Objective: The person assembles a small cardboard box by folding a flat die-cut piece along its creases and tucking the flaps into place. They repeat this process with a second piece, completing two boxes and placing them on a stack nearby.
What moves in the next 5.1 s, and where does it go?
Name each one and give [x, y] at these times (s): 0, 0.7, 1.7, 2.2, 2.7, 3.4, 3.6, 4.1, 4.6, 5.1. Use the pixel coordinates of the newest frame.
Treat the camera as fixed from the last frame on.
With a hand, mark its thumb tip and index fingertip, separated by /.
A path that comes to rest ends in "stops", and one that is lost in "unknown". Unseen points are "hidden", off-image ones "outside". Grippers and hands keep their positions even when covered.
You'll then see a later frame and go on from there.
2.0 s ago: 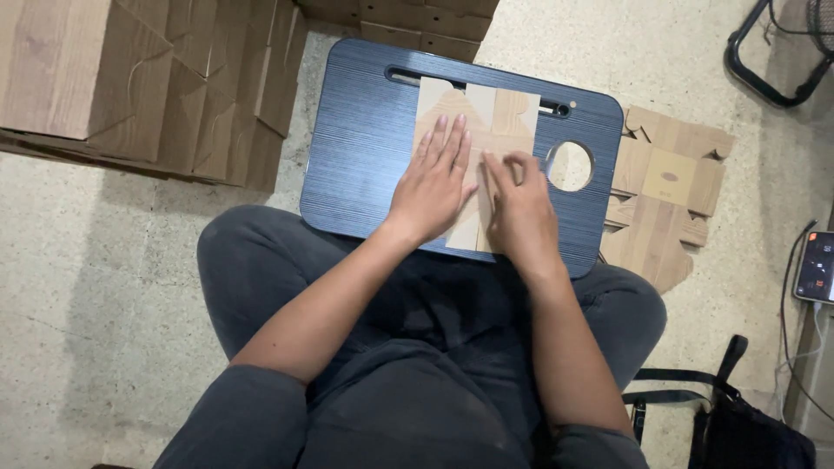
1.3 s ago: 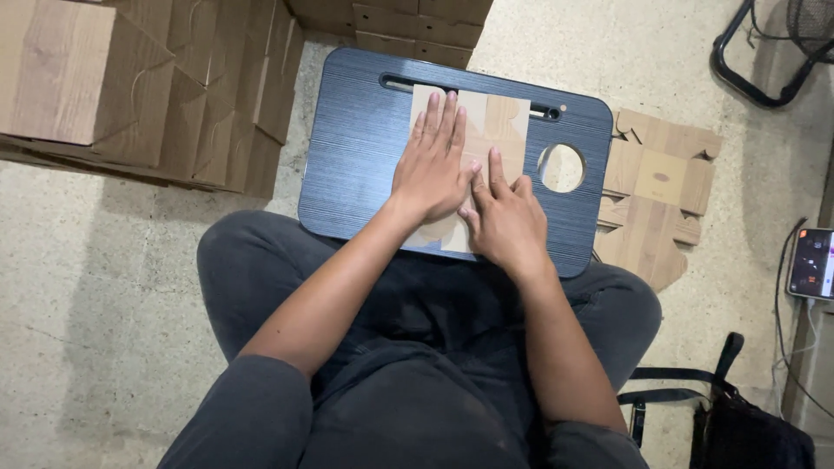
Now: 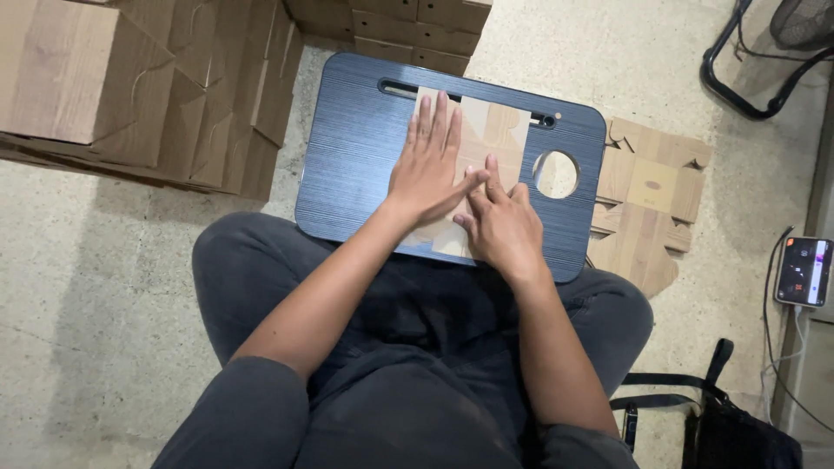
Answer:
die-cut cardboard box blank: [464, 173] [461, 173] [465, 171] [466, 162] [447, 158] stops
left hand: [494, 173]/[458, 112] [488, 167]/[451, 102] [457, 224]/[448, 139] [384, 165]/[396, 131] [491, 234]/[496, 186] [486, 243]/[494, 203] [481, 240]/[492, 206] [475, 245]/[485, 209] [474, 255]/[485, 207] [468, 261]/[486, 206]
right hand: [458, 213]/[469, 172] [459, 214]/[470, 175] [495, 221]/[509, 153] [532, 200]/[548, 158] [538, 218]/[521, 167] [494, 206]/[535, 154] [503, 206]/[541, 149] [517, 209]/[538, 164] [512, 207]/[541, 162] [513, 207]/[526, 176]

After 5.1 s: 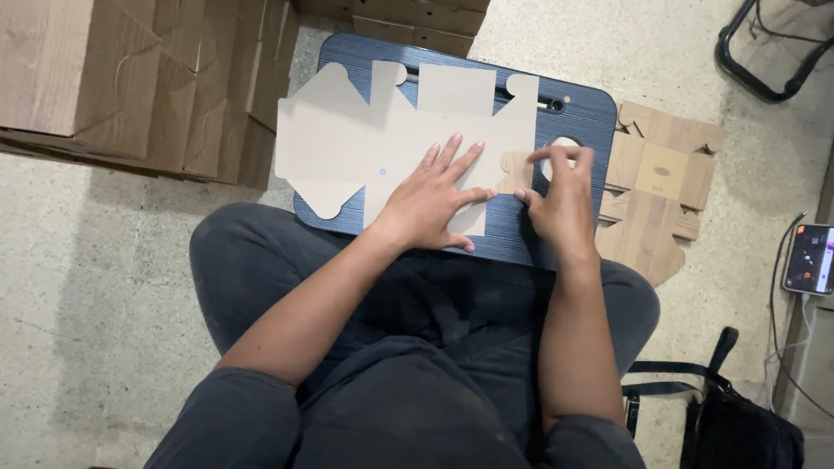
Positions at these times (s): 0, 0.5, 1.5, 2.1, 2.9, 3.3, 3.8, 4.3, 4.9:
die-cut cardboard box blank: [450, 149] [465, 161] [476, 171] [469, 147] stops
left hand: [472, 252]/[491, 196] [458, 287]/[477, 188] [450, 256]/[482, 204] [454, 178]/[440, 125] [459, 188]/[441, 128] [445, 191]/[442, 132] [462, 191]/[442, 130] stops
right hand: [519, 196]/[534, 164] [517, 205]/[507, 187] [514, 196]/[523, 194] [483, 195]/[522, 145] [468, 194]/[514, 137] [494, 198]/[514, 155] [492, 199]/[518, 151] [478, 198]/[515, 146] [475, 192]/[512, 148]

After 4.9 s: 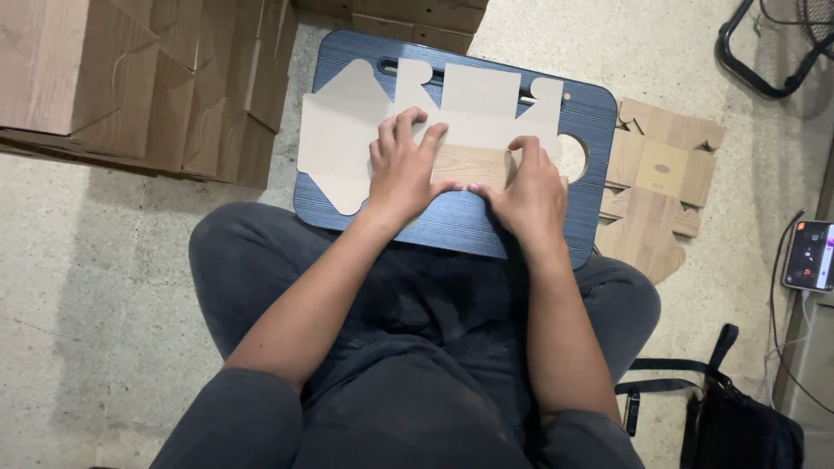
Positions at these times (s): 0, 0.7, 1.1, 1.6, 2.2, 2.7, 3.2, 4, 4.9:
die-cut cardboard box blank: [470, 146] [514, 156] [516, 156] [518, 147] [517, 144] [517, 141] [519, 142] [552, 143] [551, 144]
left hand: [458, 189]/[442, 128] [445, 252]/[471, 177] [459, 259]/[476, 182] [463, 254]/[475, 172] [460, 249]/[472, 167] [464, 185]/[459, 129] [449, 189]/[448, 123] [448, 241]/[464, 163] [430, 187]/[426, 124]
right hand: [475, 190]/[513, 145] [528, 200]/[509, 180] [511, 212]/[496, 188] [493, 210]/[496, 168] [486, 210]/[493, 173] [493, 174]/[494, 169] [480, 196]/[498, 162] [516, 193]/[520, 165] [478, 188]/[499, 177]

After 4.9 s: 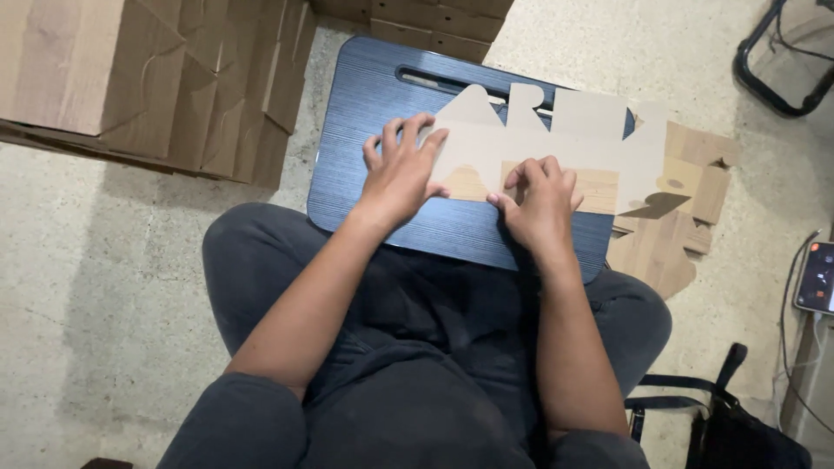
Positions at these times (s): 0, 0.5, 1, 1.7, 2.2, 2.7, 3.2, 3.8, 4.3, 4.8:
die-cut cardboard box blank: [567, 159] [568, 158] [569, 156] [496, 138] [432, 143] [419, 141] [420, 142] [419, 141] [417, 140] [426, 142]
left hand: [444, 196]/[443, 134] [440, 202]/[443, 135] [429, 198]/[442, 140] [455, 209]/[474, 193] [493, 219]/[476, 169] [484, 209]/[474, 162] [481, 212]/[485, 184] [481, 205]/[483, 183] [476, 200]/[478, 186] [469, 244]/[485, 163]
right hand: [492, 199]/[513, 190] [488, 202]/[511, 189] [486, 202]/[515, 169] [494, 193]/[491, 148] [515, 202]/[539, 172] [504, 216]/[509, 180] [502, 192]/[535, 153] [525, 200]/[569, 149] [532, 201]/[572, 152] [508, 193]/[512, 163]

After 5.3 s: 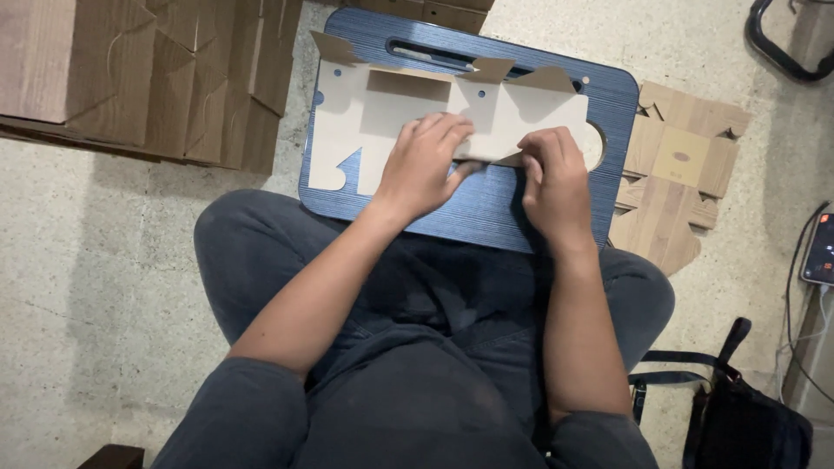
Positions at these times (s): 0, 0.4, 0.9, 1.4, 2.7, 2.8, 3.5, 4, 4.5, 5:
die-cut cardboard box blank: [426, 117] [424, 114] [423, 114] [423, 114] [461, 130] [473, 136] [478, 139] [479, 139] [486, 139] [490, 138]
left hand: [472, 168]/[473, 129] [467, 158]/[450, 100] [459, 153]/[442, 99] [463, 154]/[444, 101] [458, 246]/[475, 145] [454, 249]/[482, 155] [459, 193]/[472, 159] [455, 166]/[435, 116] [455, 170]/[441, 112] [452, 175]/[449, 117]
right hand: [531, 153]/[522, 147] [475, 164]/[509, 115] [476, 154]/[509, 109] [463, 150]/[503, 109] [524, 172]/[548, 131] [536, 178]/[561, 134] [520, 185]/[501, 176] [464, 177]/[500, 120] [468, 175]/[511, 117] [477, 173]/[516, 119]

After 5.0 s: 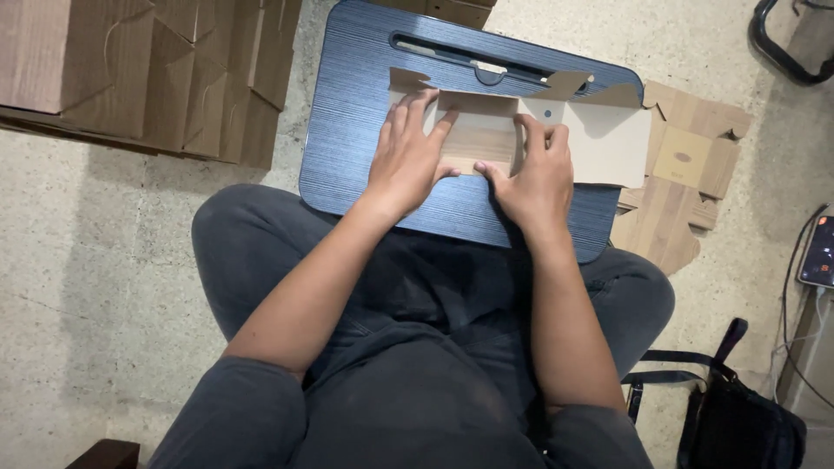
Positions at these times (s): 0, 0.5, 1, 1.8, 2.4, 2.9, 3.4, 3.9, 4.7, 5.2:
die-cut cardboard box blank: [494, 135] [540, 138] [537, 142] [529, 141] [529, 139] [530, 138] [523, 131] [514, 132] stops
left hand: [455, 172]/[453, 113] [459, 239]/[468, 155] [461, 224]/[465, 178] [437, 178]/[426, 120] [441, 179]/[428, 120] [430, 171]/[430, 160] [447, 168]/[443, 161] [462, 154]/[449, 150] [473, 155]/[459, 159] [482, 160]/[469, 169]
right hand: [480, 171]/[521, 117] [544, 172]/[556, 140] [545, 171]/[533, 160] [468, 185]/[495, 153] [458, 183]/[495, 151] [520, 164]/[546, 141] [518, 163]/[511, 151] [506, 163]/[493, 161] [520, 169]/[495, 161] [503, 158]/[495, 159]

